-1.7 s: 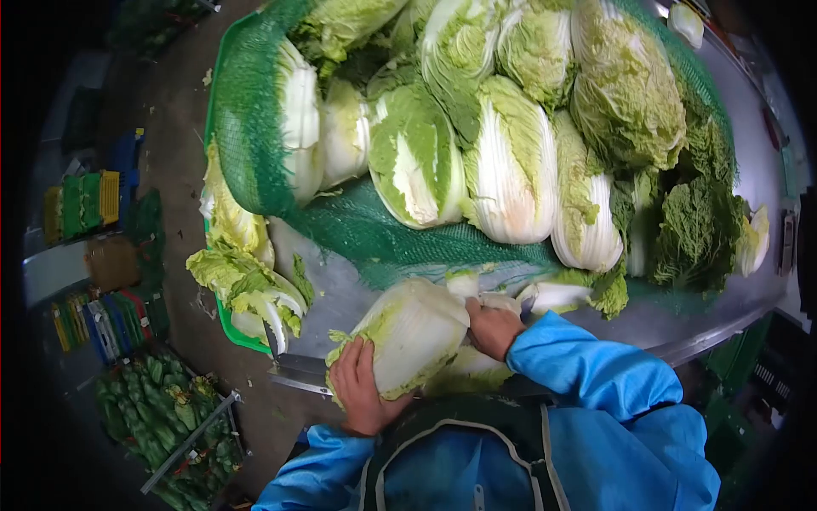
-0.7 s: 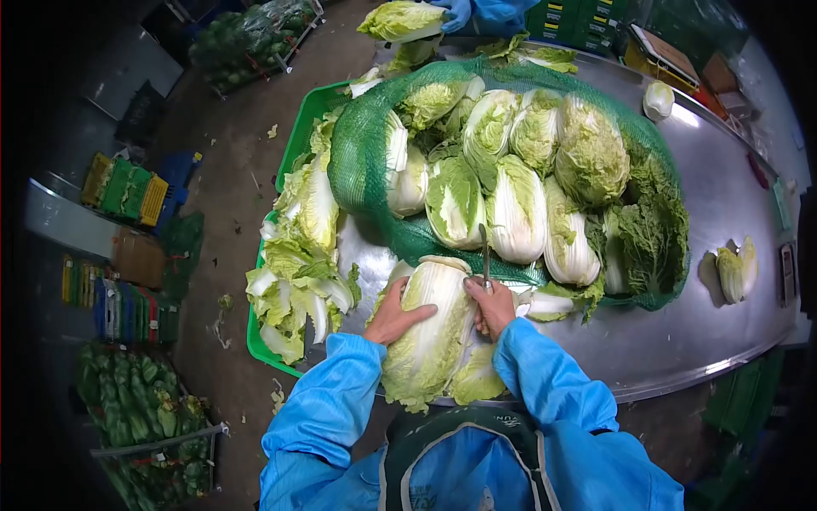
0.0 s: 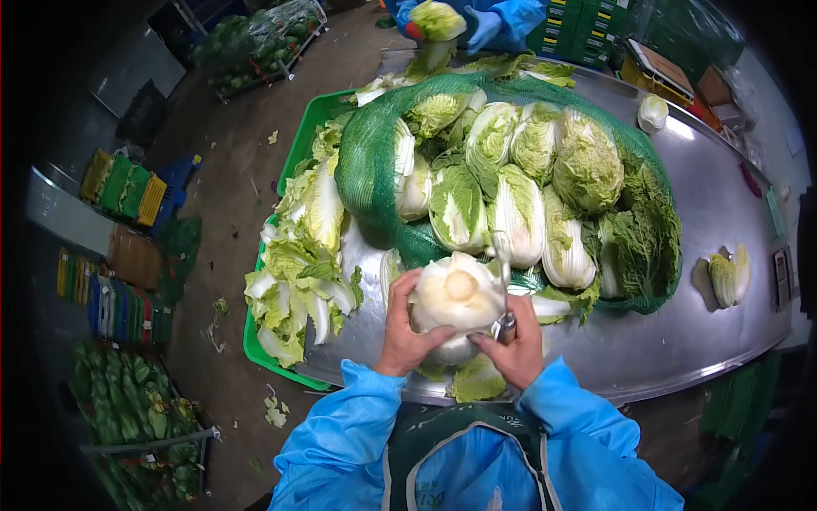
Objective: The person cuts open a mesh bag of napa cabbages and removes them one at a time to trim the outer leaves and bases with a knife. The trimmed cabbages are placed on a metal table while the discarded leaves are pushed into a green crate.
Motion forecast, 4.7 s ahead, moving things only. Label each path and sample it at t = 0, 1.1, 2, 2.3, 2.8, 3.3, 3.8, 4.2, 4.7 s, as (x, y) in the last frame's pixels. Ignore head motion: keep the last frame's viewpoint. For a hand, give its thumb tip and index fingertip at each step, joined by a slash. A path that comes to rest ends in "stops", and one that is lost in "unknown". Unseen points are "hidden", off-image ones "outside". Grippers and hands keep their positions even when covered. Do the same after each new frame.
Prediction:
curved knife: (503, 275) (418, 265) (441, 305) (474, 272) (430, 284) (487, 257) (444, 274) (470, 271) (508, 276)
large napa cabbage: (456, 301) (432, 328) (409, 374) (386, 339) (414, 312) (389, 314) (416, 299) (426, 305) (412, 338)
left hand: (451, 326)/(421, 275) (425, 333)/(400, 298) (385, 382)/(381, 358) (378, 393)/(355, 339) (432, 336)/(389, 317) (369, 343)/(389, 326) (436, 320)/(416, 303) (441, 325)/(411, 313) (380, 364)/(408, 352)
right hand: (470, 341)/(496, 301) (429, 306)/(437, 291) (435, 342)/(443, 339) (448, 324)/(458, 308) (436, 312)/(443, 299) (466, 292)/(473, 279) (443, 309)/(462, 290) (465, 297)/(469, 295) (509, 289)/(514, 291)

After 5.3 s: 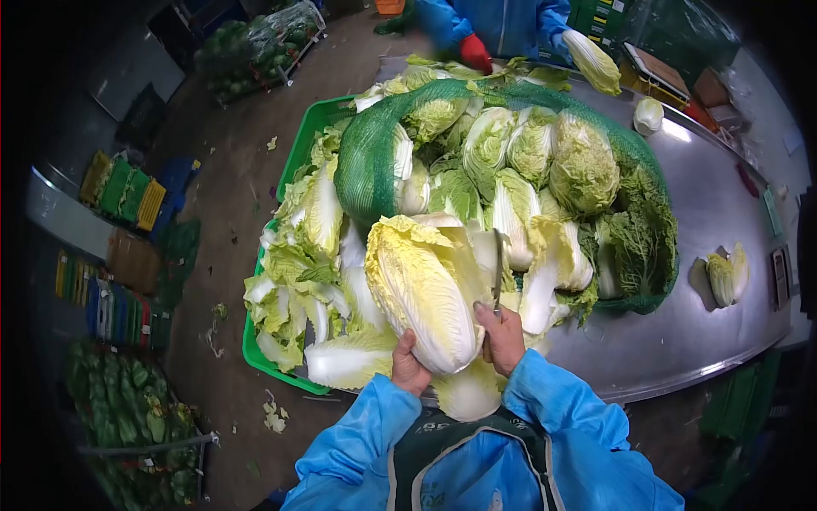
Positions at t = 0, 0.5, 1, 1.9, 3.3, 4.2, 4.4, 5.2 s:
curved knife: (498, 271) (559, 282) (496, 263) (518, 268) (678, 350) (726, 237) (680, 201) (583, 292)
large napa cabbage: (424, 294) (413, 310) (440, 327) (407, 299) (608, 307) (726, 341) stops
pile of yellow cabbage leaves: (479, 275) (479, 275) (479, 275) (479, 275) (479, 275) (433, 292) (377, 299) (333, 285)
left hand: (404, 331)/(427, 310) (399, 324)/(439, 313) (438, 354)/(443, 327) (378, 323)/(425, 296) (676, 316)/(667, 304) (454, 367)/(456, 335) (398, 354)/(399, 331) (284, 268)/(296, 250)
right hand: (473, 311)/(467, 317) (539, 285)/(539, 282) (477, 305)/(472, 303) (493, 313)/(478, 309) (665, 362)/(657, 346) (699, 247)/(698, 239) (654, 225)/(654, 215) (562, 290)/(566, 289)

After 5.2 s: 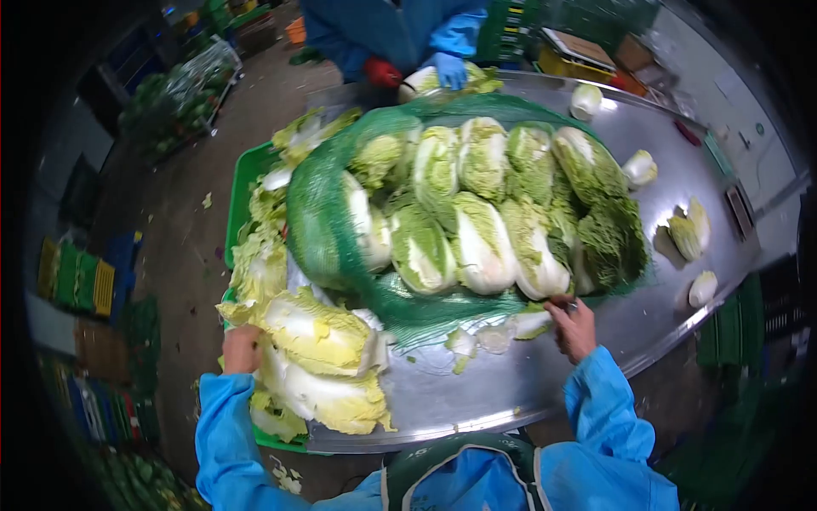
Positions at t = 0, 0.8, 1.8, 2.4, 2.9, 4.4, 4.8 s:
curved knife: (571, 304) (615, 323) (498, 344) (468, 341) hidden hidden (448, 385)
white-ribbed napa cabbage: (484, 244) (487, 268) (435, 371) (432, 378) (435, 370) (430, 388) (427, 381)
left hand: (262, 351)/(268, 329) (493, 240)/(473, 215) (452, 405)/(412, 366) (444, 403)/(417, 366) (442, 399)/(414, 364) (407, 413)/(369, 394) (416, 411)/(397, 399)
right hand: (551, 307)/(553, 304) (596, 347)/(594, 344) (511, 364)/(515, 356) (493, 367)/(497, 356) (490, 358)/(491, 352) (476, 430)/(468, 393) (459, 427)/(457, 381)

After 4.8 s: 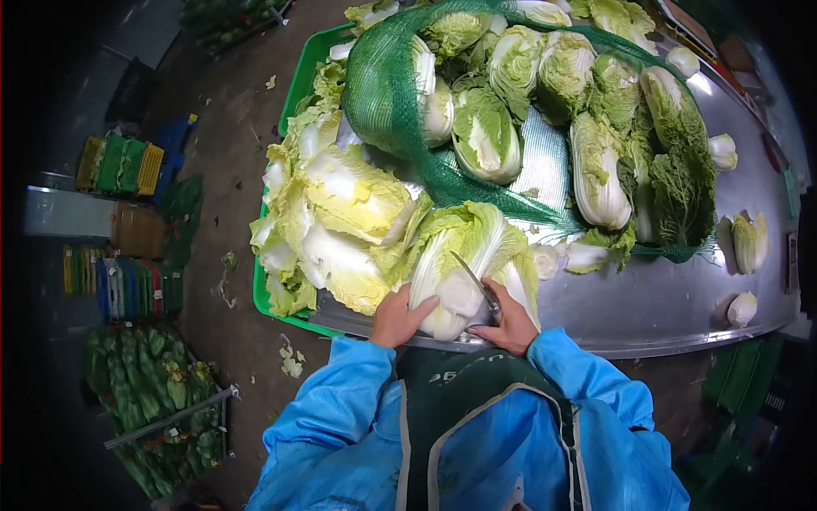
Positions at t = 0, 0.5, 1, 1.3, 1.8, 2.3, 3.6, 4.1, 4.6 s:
curved knife: (475, 281) (497, 215) (474, 226) (562, 213) (554, 194) (516, 173) (584, 171) (591, 190) (623, 263)
white-ribbed napa cabbage: (454, 275) (466, 254) (453, 246) (446, 265) (460, 232) (467, 233) (411, 203) (431, 197) (531, 224)
left hand: (432, 301)/(417, 284) (429, 250)/(459, 263) (426, 238)/(460, 238) (426, 285)/(447, 269) (435, 271)/(458, 244) (426, 256)/(466, 245) (404, 223)/(406, 184) (404, 215)/(424, 171) (526, 249)/(552, 215)
right hand: (472, 333)/(486, 280) (494, 278)/(501, 227) (474, 252)/(484, 217) (541, 212)/(539, 208) (527, 241)/(516, 251) (501, 238)/(498, 225) (556, 228)/(574, 194) (547, 206)/(542, 200) (609, 301)/(574, 293)

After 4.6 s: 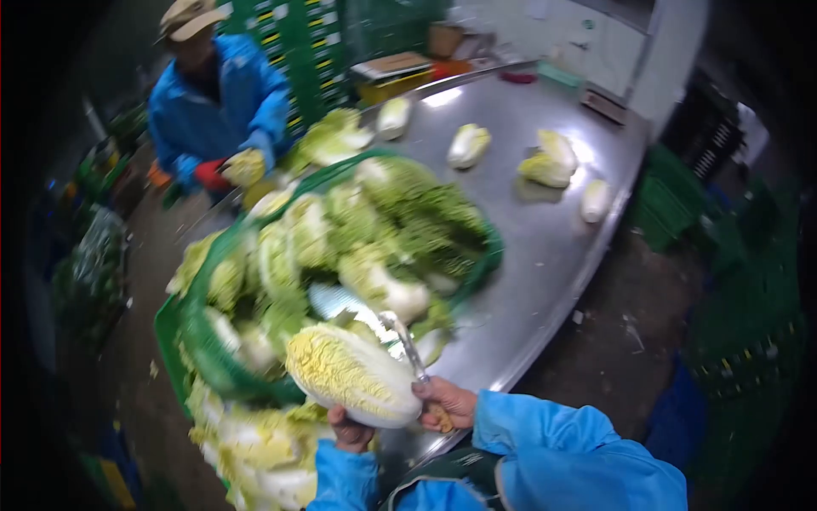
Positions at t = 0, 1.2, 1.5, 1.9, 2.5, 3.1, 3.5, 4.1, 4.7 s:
curved knife: (410, 351) (478, 129) (456, 150) (400, 198) (416, 232) (431, 263) (496, 296) (434, 307) (416, 367)
white-ribbed napa cabbage: (355, 376) hidden hidden hidden hidden (585, 171) stops
slender green napa cabbage: (383, 281) (383, 281) (383, 281) (383, 281) (383, 281) (383, 281) (382, 287) (372, 369) (374, 387)
pile of yellow cabbage leaves: (262, 454) (262, 454) (262, 454) (203, 459) (231, 437) hidden hidden hidden hidden
pile of pale green cabbage leaves: hidden (318, 429) (261, 482) (235, 478) (268, 485) (238, 479) stops
left hand: (337, 408)/(350, 366) (368, 441)/(348, 424) (312, 475)/(292, 460) (245, 463)/(216, 455) (288, 490)/(271, 490) (335, 286)/(332, 285) (358, 270)/(336, 271) (375, 378)/(342, 351) (393, 416)/(354, 376)
right hand: (418, 384)/(402, 397) (474, 163)/(469, 159) (453, 187)/(447, 177) (401, 237)/(404, 232) (342, 316)/(352, 312) (429, 304)/(428, 300) (492, 328)/(487, 322) (448, 341)/(452, 337) (419, 376)/(423, 365)

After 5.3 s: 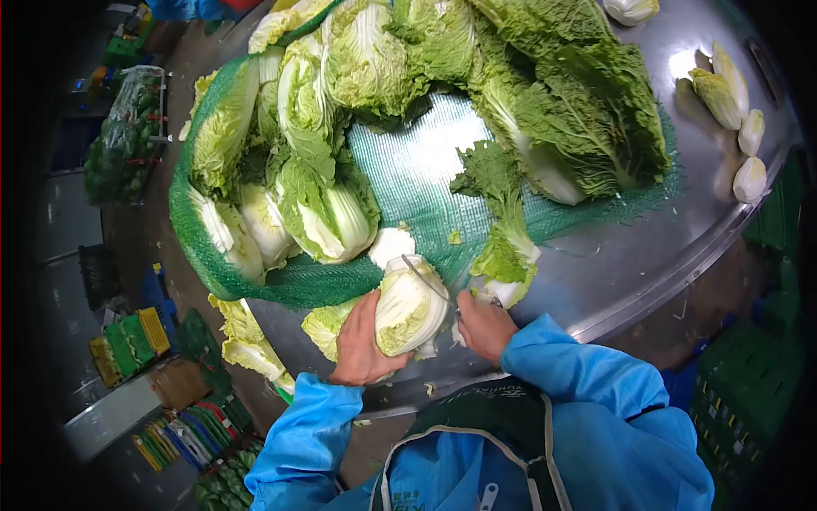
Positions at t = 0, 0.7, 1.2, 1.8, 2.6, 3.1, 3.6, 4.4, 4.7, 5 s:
curved knife: (428, 280) (372, 296) (349, 340) (373, 368) (334, 386) (326, 323) (446, 264) (428, 261) (353, 310) (367, 316)
slender green napa cabbage: (408, 308) (387, 344) (379, 374) (390, 393) (350, 395) (334, 365) (342, 367) (342, 400) (367, 365) (354, 365)
left hand: (406, 353)/(376, 293) (409, 406)/(335, 338) (355, 410)/(324, 367) (377, 414)/(348, 387) (338, 457)/(321, 404) (361, 453)/(292, 402) (352, 440)/(342, 383) (295, 458)/(347, 398) (346, 428)/(374, 375) (351, 437)/(348, 376)
right hand: (461, 320)/(466, 307) (411, 382)/(393, 333) (374, 396)/(372, 358) (385, 408)/(383, 387) (370, 434)/(368, 411) (344, 385)/(358, 330) (433, 288)/(432, 251) (425, 339)/(444, 287) (365, 380)/(366, 351) (368, 398)/(370, 347)

